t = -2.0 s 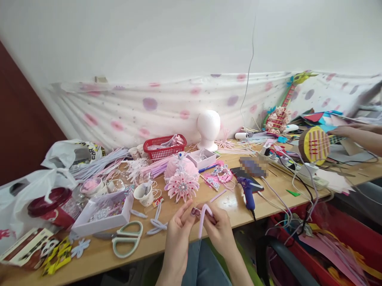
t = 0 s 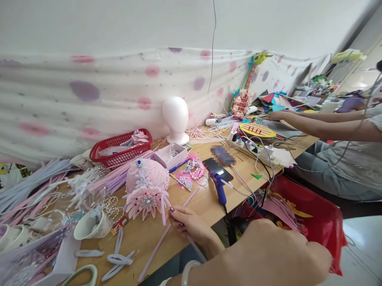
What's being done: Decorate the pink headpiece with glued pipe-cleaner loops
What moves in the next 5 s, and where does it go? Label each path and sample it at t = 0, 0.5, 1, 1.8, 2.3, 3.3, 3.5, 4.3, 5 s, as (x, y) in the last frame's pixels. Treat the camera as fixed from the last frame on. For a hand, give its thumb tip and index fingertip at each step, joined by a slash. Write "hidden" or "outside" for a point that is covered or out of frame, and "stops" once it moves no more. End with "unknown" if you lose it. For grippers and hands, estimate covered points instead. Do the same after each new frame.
pink pipe cleaner: (164, 208) (142, 229) (132, 208) (100, 243) (78, 238) (127, 233) (125, 233) (126, 235) (129, 234)
left hand: (308, 261)/(325, 269) (134, 222)/(142, 214) (125, 211)/(133, 209) (88, 238)/(100, 222) (67, 232)/(86, 227) (108, 229)/(114, 222) (108, 228)/(120, 220) (106, 228)/(113, 225) (112, 231)/(112, 222)
right hand: (168, 208)/(168, 223) (147, 229)/(152, 248) (136, 209)/(141, 228) (108, 243)/(114, 263) (84, 240)/(99, 259) (136, 241)/(137, 252) (134, 241)/(129, 250) (132, 245)/(127, 244) (143, 237)/(142, 248)

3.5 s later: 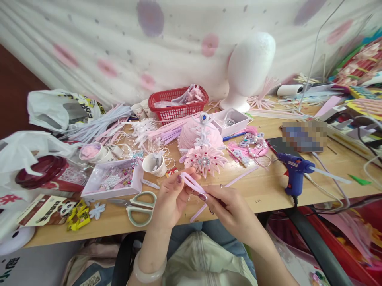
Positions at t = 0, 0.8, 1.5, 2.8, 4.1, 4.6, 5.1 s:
pink pipe cleaner: (193, 184) (194, 187) (196, 187) (193, 184) (216, 199) (216, 200) (196, 210)
left hand: (185, 175)/(189, 171) (182, 174)/(181, 173) (186, 179)/(182, 170) (203, 191)/(200, 184) (202, 196)/(214, 201) (205, 197)/(207, 211) (212, 210)/(208, 229)
right hand: (201, 195)/(193, 200) (200, 198)/(192, 195) (207, 195)/(202, 203) (205, 197)/(207, 210) (215, 198)/(219, 205) (214, 200)/(219, 211) (217, 216)/(215, 224)

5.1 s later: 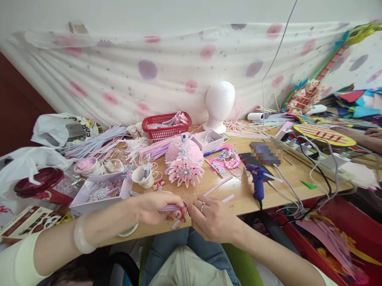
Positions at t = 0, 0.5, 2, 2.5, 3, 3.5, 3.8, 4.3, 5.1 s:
pink pipe cleaner: (174, 208) (192, 202) (188, 198) (186, 200) (180, 202) (176, 200) (176, 208) (142, 202) (93, 209)
left hand: (187, 207)/(181, 221) (183, 200)/(182, 211) (185, 197)/(187, 198) (180, 190)/(174, 210) (175, 189)/(165, 207) (171, 186)/(164, 204) (171, 200)/(167, 213) (125, 217)/(131, 221) (73, 238)/(95, 229)
right hand: (192, 214)/(191, 222) (191, 199)/(197, 211) (202, 198)/(202, 208) (195, 200)/(194, 209) (194, 203)/(189, 211) (188, 203)/(186, 211) (188, 206)/(187, 214) (176, 192)/(167, 191) (147, 228)/(148, 227)

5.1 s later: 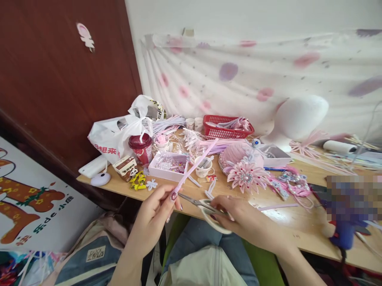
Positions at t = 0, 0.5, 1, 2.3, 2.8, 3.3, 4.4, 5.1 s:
pink pipe cleaner: (185, 177) (275, 188) (285, 204) (237, 183) (251, 203) (258, 201) (251, 194) (254, 204)
white-handled scissors: (206, 209) (296, 232) (312, 224) (271, 216) (272, 202) stops
left hand: (176, 192)/(181, 193) (271, 190)/(269, 197) (289, 205)/(292, 212) (235, 183)/(236, 181) (257, 204)/(256, 204) (253, 188)/(241, 202) (260, 192)/(255, 205) (252, 195)/(257, 196)
right hand: (212, 213)/(211, 213) (328, 278)/(272, 219) (330, 249)/(276, 205) (278, 226)/(266, 206) (269, 199)/(268, 216) (272, 204)/(269, 215) (259, 207)/(258, 216) (260, 218)/(263, 227)

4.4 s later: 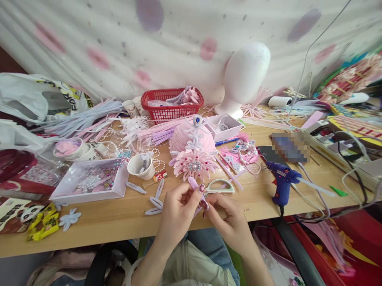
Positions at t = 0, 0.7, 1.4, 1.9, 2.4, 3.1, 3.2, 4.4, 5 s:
pink pipe cleaner: (196, 188) (197, 203) (195, 209) (206, 211) (200, 217) (198, 191) (195, 194) (197, 206) (196, 209)
left hand: (203, 186)/(199, 202) (192, 195)/(200, 192) (188, 197)/(195, 192) (199, 192)/(204, 190) (198, 193)/(196, 199) (206, 198)/(204, 198) (205, 197)/(205, 196) (193, 186)/(197, 192) (196, 188)/(197, 197)
right hand: (205, 203)/(204, 213) (206, 216)/(208, 227) (207, 226)/(214, 241) (212, 232)/(220, 241) (199, 228)/(215, 244) (201, 212)/(211, 227) (201, 213)/(211, 228) (200, 220)/(210, 233) (198, 219)/(209, 233)

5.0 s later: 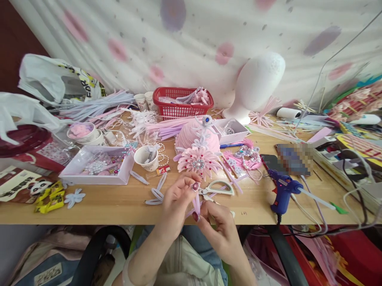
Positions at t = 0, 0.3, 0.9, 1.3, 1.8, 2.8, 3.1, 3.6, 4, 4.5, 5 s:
pink pipe cleaner: (196, 203) (200, 191) (193, 185) (169, 183) (194, 209) (185, 201) (190, 196) (191, 200) (188, 196) (184, 192) (184, 190)
white-handled scissors: (213, 191) (213, 191) (213, 191) (209, 199) (211, 194) (227, 212) (205, 209) (204, 215) stops
left hand: (200, 183)/(199, 192) (198, 181)/(196, 189) (197, 190)/(199, 202) (180, 195)/(180, 192) (204, 220)/(198, 215) (191, 204)/(188, 206) (190, 202)/(192, 208) (191, 204)/(192, 210) (188, 200)/(188, 208) (184, 195)/(188, 200) (185, 195)/(186, 201)
right hand: (197, 214)/(206, 227) (201, 205)/(207, 219) (197, 209)/(196, 219) (221, 209)/(212, 205) (217, 202)/(212, 192) (207, 216)/(221, 210) (192, 213)/(204, 206) (195, 214)/(206, 213) (191, 216)/(208, 216) (190, 217)/(208, 219) (193, 215)/(208, 219)

